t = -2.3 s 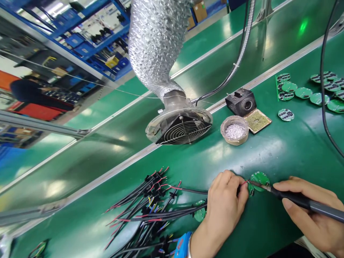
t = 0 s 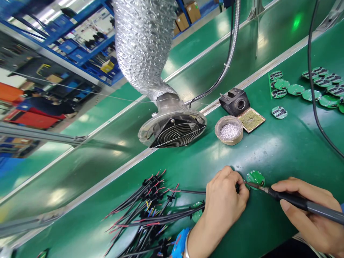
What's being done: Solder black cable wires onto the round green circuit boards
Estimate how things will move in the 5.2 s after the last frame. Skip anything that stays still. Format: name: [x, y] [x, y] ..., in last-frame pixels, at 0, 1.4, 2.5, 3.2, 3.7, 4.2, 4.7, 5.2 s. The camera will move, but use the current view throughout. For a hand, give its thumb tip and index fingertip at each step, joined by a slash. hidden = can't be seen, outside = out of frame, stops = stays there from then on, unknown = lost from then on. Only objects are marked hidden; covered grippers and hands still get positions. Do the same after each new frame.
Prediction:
soldering iron: [296, 201] [278, 182] [311, 186] [314, 188] [315, 199] [325, 190] [321, 190] [319, 192]
black cable with red wire ends: [198, 192] [206, 194] [206, 194] hidden hidden hidden hidden hidden
black cable with red wire ends: hidden [123, 194] [207, 181] [212, 180] [214, 179] [213, 179] [215, 178] [216, 177]
left hand: [237, 185]/[242, 189] [166, 164]/[172, 163] [252, 176]/[254, 179] stops
right hand: [282, 198]/[275, 192] [267, 188]/[259, 177] [295, 182]/[287, 166] [298, 185]/[290, 178] [300, 192]/[293, 187] [309, 186]/[302, 176] [302, 185]/[295, 176] [301, 186]/[294, 179]

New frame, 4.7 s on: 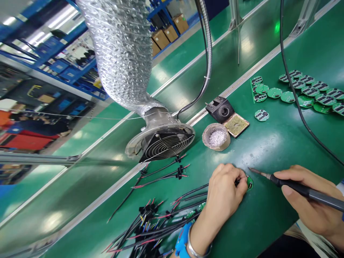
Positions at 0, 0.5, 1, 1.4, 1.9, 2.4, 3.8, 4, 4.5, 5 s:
soldering iron: [299, 188] [297, 190] [297, 202] [307, 194] [264, 189] [259, 185] outside outside outside [211, 237]
black cable with red wire ends: hidden hidden hidden hidden [219, 194] [209, 176] hidden hidden hidden hidden
black cable with red wire ends: [204, 186] [205, 185] [205, 187] [205, 186] [203, 186] [213, 176] [205, 180] stops
left hand: [242, 179]/[245, 184] [241, 178]/[243, 182] [241, 178]/[242, 183] [240, 177]/[242, 183] [237, 201]/[231, 178] [204, 181]/[205, 172] outside outside outside outside
right hand: [284, 185]/[276, 177] [283, 186]/[275, 180] [284, 196]/[276, 190] [288, 187]/[281, 175] [254, 188]/[244, 173] [248, 188]/[240, 174] outside outside outside [203, 229]/[192, 228]

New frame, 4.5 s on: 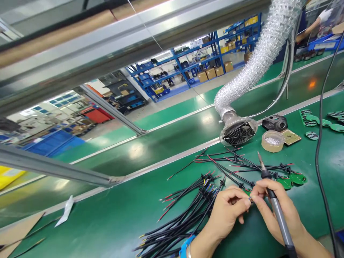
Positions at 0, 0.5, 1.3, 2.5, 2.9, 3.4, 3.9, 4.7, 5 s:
soldering iron: [274, 201] [271, 201] [282, 202] [282, 194] [283, 198] [285, 202] [286, 202] [293, 216] [297, 210]
black cable with yellow and blue wire ends: [234, 204] [216, 230] [225, 229] [231, 231] [232, 232] [230, 230] [230, 231] [230, 232] [227, 233]
left hand: [253, 201]/[250, 205] [241, 207]/[244, 210] [244, 197]/[247, 200] [249, 197]/[253, 201] [249, 198]/[252, 200] [249, 198]/[252, 200] [252, 199]/[253, 203] stops
right hand: [258, 196]/[257, 186] [261, 196]/[254, 191] [276, 200]/[265, 194] [277, 192]/[268, 190] [277, 196]/[269, 193] [277, 199]/[268, 197] [279, 199]/[270, 196] [287, 210]/[277, 208] [291, 206]/[282, 204]

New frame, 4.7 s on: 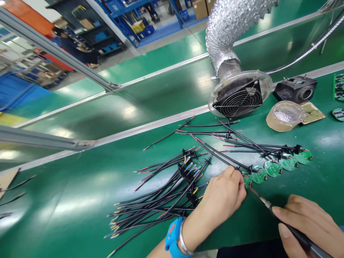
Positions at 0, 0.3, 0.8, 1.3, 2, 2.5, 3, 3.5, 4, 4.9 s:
soldering iron: [293, 229] [302, 226] [298, 219] [297, 222] [287, 200] [281, 197] [282, 200] [288, 204] [307, 206] [304, 206]
black cable with yellow and blue wire ends: [210, 206] [207, 207] [206, 210] [208, 211] [208, 218] [202, 207] stops
black cable with yellow and blue wire ends: hidden hidden hidden hidden hidden [157, 191] [159, 183] [136, 208] [240, 216] [237, 210]
left hand: [239, 184]/[240, 186] [239, 187]/[240, 187] [239, 187]/[238, 190] [239, 187]/[240, 189] [242, 188]/[241, 191] [184, 164]/[188, 164] [182, 166]/[180, 161] [168, 177]/[166, 168] [271, 207]/[262, 199] [285, 216]/[260, 204]
right hand: [285, 217]/[274, 215] [293, 214]/[282, 212] [283, 210]/[274, 205] [285, 212]/[275, 208] [274, 190]/[264, 180] [273, 197]/[264, 188] [273, 195]/[262, 188] [275, 195]/[266, 188] [278, 198]/[282, 188] [274, 201]/[283, 193]

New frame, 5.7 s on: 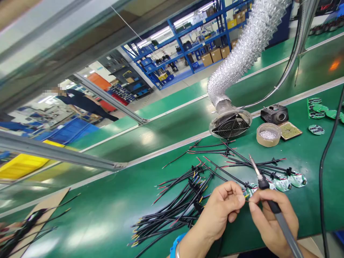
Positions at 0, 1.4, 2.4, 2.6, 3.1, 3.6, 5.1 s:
soldering iron: [273, 205] [280, 199] [286, 206] [286, 206] [297, 212] [300, 212] [302, 210]
black cable with yellow and blue wire ends: [225, 226] [224, 219] [226, 217] [226, 217] [225, 214] [222, 211] [223, 216]
left hand: [250, 199]/[238, 200] [248, 197]/[252, 200] [246, 193]/[250, 197] [247, 193]/[250, 198] [246, 192]/[250, 197] [247, 194]/[251, 195] [248, 198]/[252, 201]
right hand: [254, 204]/[257, 198] [272, 199]/[261, 186] [280, 202]/[273, 198] [280, 201]/[273, 197] [291, 210]/[283, 204] [293, 211]/[285, 204] [295, 210]/[287, 201]

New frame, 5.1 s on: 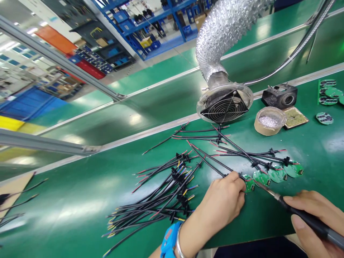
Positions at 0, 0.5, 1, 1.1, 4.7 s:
soldering iron: [304, 216] [293, 216] [286, 217] [286, 218] hidden
black cable with yellow and blue wire ends: [210, 211] [211, 211] [212, 209] [212, 210] [190, 225]
left hand: [239, 192]/[243, 196] [242, 191]/[243, 191] [242, 187]/[242, 189] [242, 187]/[242, 189] [158, 170]/[163, 170]
right hand: [294, 214]/[286, 203] [283, 208]/[274, 203] [279, 207]/[269, 204] [281, 210]/[271, 207] unknown

